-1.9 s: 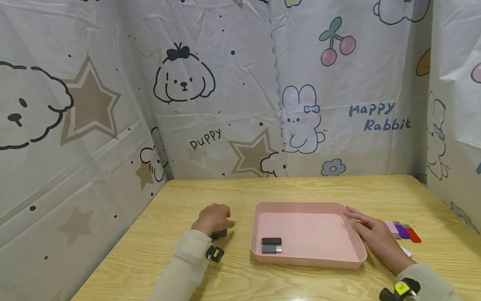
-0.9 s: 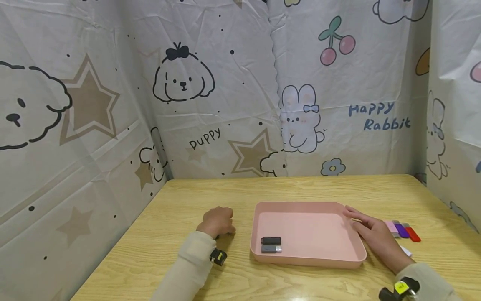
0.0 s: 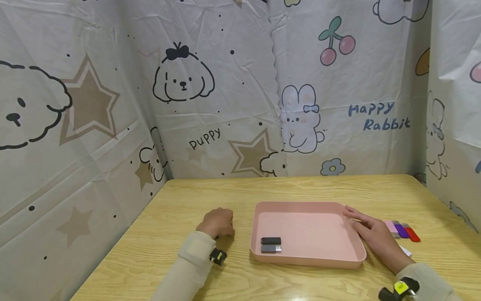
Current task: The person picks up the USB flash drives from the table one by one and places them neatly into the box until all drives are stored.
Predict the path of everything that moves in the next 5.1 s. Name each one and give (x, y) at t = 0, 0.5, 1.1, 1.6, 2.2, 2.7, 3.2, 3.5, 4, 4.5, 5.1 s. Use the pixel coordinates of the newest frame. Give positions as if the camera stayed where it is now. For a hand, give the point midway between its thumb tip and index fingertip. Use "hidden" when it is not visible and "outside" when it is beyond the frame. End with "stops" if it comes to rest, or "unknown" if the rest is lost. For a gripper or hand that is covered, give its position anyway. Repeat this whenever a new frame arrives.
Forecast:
gray USB flash drive: hidden (235, 227) (238, 227) (239, 226) (241, 223) (244, 218) (247, 215) (254, 215) (263, 214) (269, 215) (271, 219)
left hand: (225, 227) (231, 227) (233, 227) (234, 226) (237, 224) (241, 219) (245, 216) (252, 214) (260, 213) (266, 214) (267, 218)

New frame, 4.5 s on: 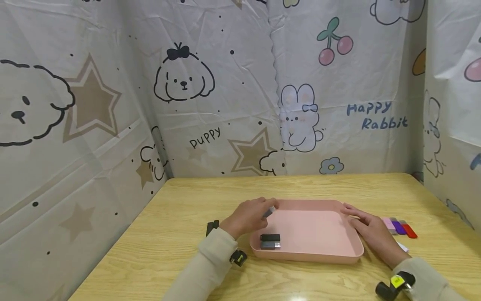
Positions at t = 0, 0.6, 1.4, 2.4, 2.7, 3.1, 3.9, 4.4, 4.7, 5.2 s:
gray USB flash drive: (268, 212) (271, 216) (272, 224) (272, 229) stops
left hand: (266, 211) (267, 215) (269, 224) stops

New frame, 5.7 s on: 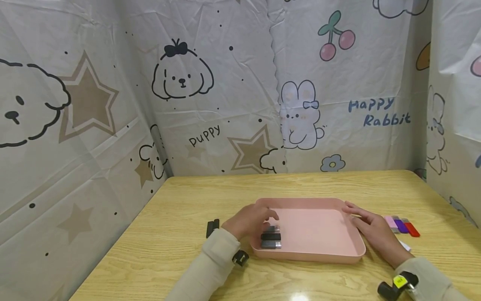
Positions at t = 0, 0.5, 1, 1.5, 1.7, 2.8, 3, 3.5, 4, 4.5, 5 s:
left hand: (264, 228) (262, 215) (255, 211) (243, 210) (237, 211) (219, 213) (217, 215) (215, 219) (213, 223) (215, 222) (221, 220)

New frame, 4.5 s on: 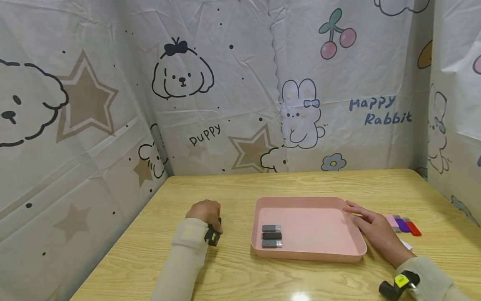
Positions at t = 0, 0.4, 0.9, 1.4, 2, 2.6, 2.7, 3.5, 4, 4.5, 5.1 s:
black USB flash drive: (219, 222) (226, 220) (230, 219) (234, 219) (236, 216) (240, 208) (243, 206) (258, 208) (264, 209) (265, 212) (270, 214)
left hand: (216, 222) (222, 220) (227, 219) (230, 219) (231, 217) (237, 206) (239, 205) (254, 206) (260, 207) (262, 210) (266, 213)

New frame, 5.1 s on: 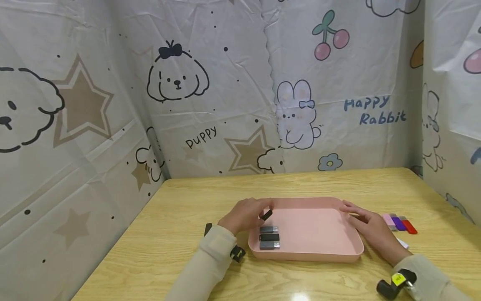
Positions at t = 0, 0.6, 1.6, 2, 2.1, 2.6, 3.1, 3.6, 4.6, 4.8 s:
left hand: (263, 214) (267, 214) (260, 218) (260, 218) (261, 218) (262, 216) (258, 215) (248, 212) (223, 212) (220, 213)

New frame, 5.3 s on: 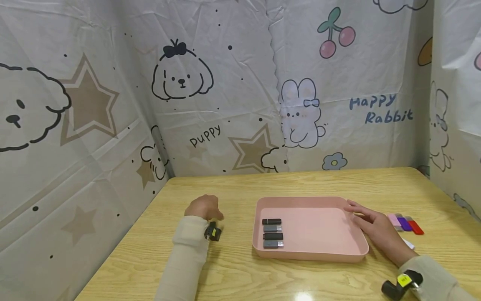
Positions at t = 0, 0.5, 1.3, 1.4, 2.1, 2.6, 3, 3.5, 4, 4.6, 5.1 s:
black USB flash drive: hidden hidden hidden hidden hidden (226, 208) (230, 203) (234, 198) (237, 196) (246, 197) (255, 200)
left hand: (215, 215) (211, 218) (212, 224) (212, 224) (213, 220) (223, 208) (227, 202) (232, 197) (236, 195) (243, 195) (250, 199)

